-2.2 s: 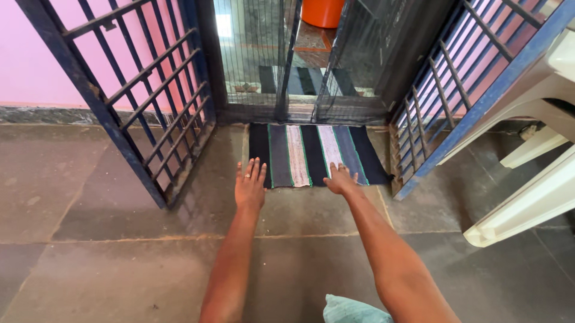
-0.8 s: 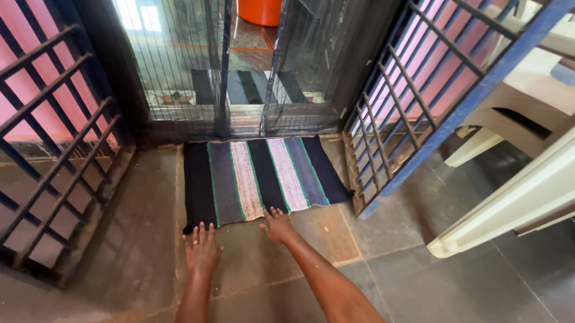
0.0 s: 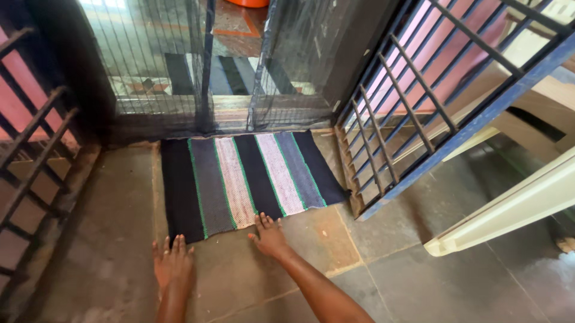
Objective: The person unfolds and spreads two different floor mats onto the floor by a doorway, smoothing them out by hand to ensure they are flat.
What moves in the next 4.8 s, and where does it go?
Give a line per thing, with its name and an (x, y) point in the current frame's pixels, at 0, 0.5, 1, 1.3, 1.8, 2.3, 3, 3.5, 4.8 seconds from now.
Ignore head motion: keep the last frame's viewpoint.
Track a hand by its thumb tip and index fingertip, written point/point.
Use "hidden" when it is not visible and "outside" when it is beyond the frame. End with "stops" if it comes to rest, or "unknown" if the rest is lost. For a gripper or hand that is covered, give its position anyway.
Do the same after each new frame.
left hand: (190, 250)/(180, 236) (198, 252)/(189, 235) (212, 263)/(189, 234) (219, 282)/(187, 235) (216, 279)/(210, 222) (217, 279)/(210, 222) (213, 280)/(209, 222) (214, 276)/(210, 219) (201, 183)/(192, 171)
right hand: (249, 235)/(256, 214) (226, 239)/(230, 218) (240, 237)/(244, 218) (245, 228)/(250, 208) (250, 227)/(254, 209) (293, 210)/(298, 195) (269, 194)/(283, 176) (253, 204)/(260, 184) (230, 170)/(240, 156)

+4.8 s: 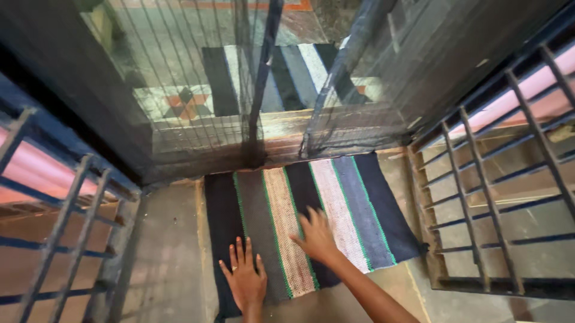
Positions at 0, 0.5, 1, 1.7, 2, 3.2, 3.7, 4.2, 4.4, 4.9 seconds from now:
left hand: (257, 256)/(246, 239) (256, 256)/(240, 240) (256, 255)/(240, 238) (256, 249)/(242, 235) (256, 218)/(240, 206) unknown
right hand: (290, 237)/(300, 213) (238, 214)/(244, 188) (245, 201)/(254, 178) (294, 214)/(304, 192) (293, 215)/(304, 193) (236, 108)/(255, 101) (199, 116)/(220, 124) (204, 107)/(225, 93) (199, 112)/(216, 104) (212, 108)/(222, 101)

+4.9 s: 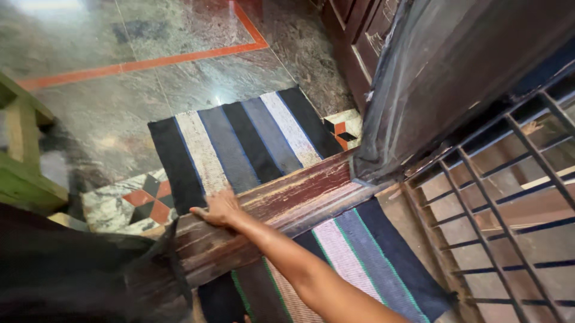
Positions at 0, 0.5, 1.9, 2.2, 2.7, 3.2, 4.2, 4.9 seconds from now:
striped mat with blue trim: (245, 144) (249, 163) stops
left hand: (253, 277)/(242, 268) (251, 277)/(240, 268) (213, 179)/(199, 170) (187, 188)/(173, 185) (182, 186)/(159, 183) (227, 183)/(194, 167) (227, 180)/(221, 193) (227, 184)/(222, 195)
right hand: (189, 211)/(197, 192) (236, 231)/(234, 194) (244, 234)/(231, 193) (242, 234)/(230, 192) (240, 235)/(229, 193) (240, 233)/(230, 194) (239, 230)/(237, 192) (239, 178)/(252, 162)

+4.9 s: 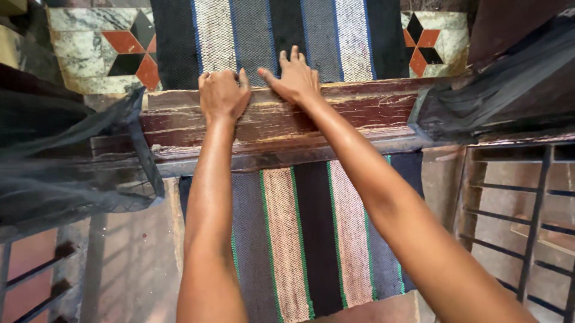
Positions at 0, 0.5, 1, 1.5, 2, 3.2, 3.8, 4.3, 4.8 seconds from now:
left hand: (243, 70)/(234, 82) (243, 70)/(235, 80) (241, 70)/(234, 79) (241, 70)/(235, 80) (241, 70)/(234, 82) (292, 115)/(272, 84) (305, 181)/(289, 118) (306, 185)/(289, 121) (289, 243)/(259, 221)
right hand: (264, 67)/(290, 48) (315, 60)/(333, 52) (346, 62)/(369, 56) (351, 60)/(381, 34) (318, 77)/(336, 62) (306, 133)/(320, 92) (304, 141)/(318, 94) (318, 245)/(330, 183) (318, 243)/(330, 183)

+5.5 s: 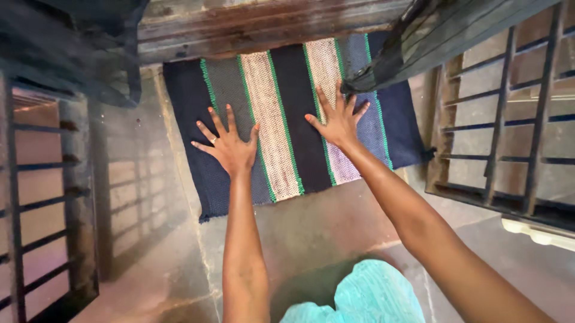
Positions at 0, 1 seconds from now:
left hand: (257, 123)/(227, 103) (264, 169)/(234, 149)
right hand: (306, 117)/(318, 85) (320, 160)/(336, 117)

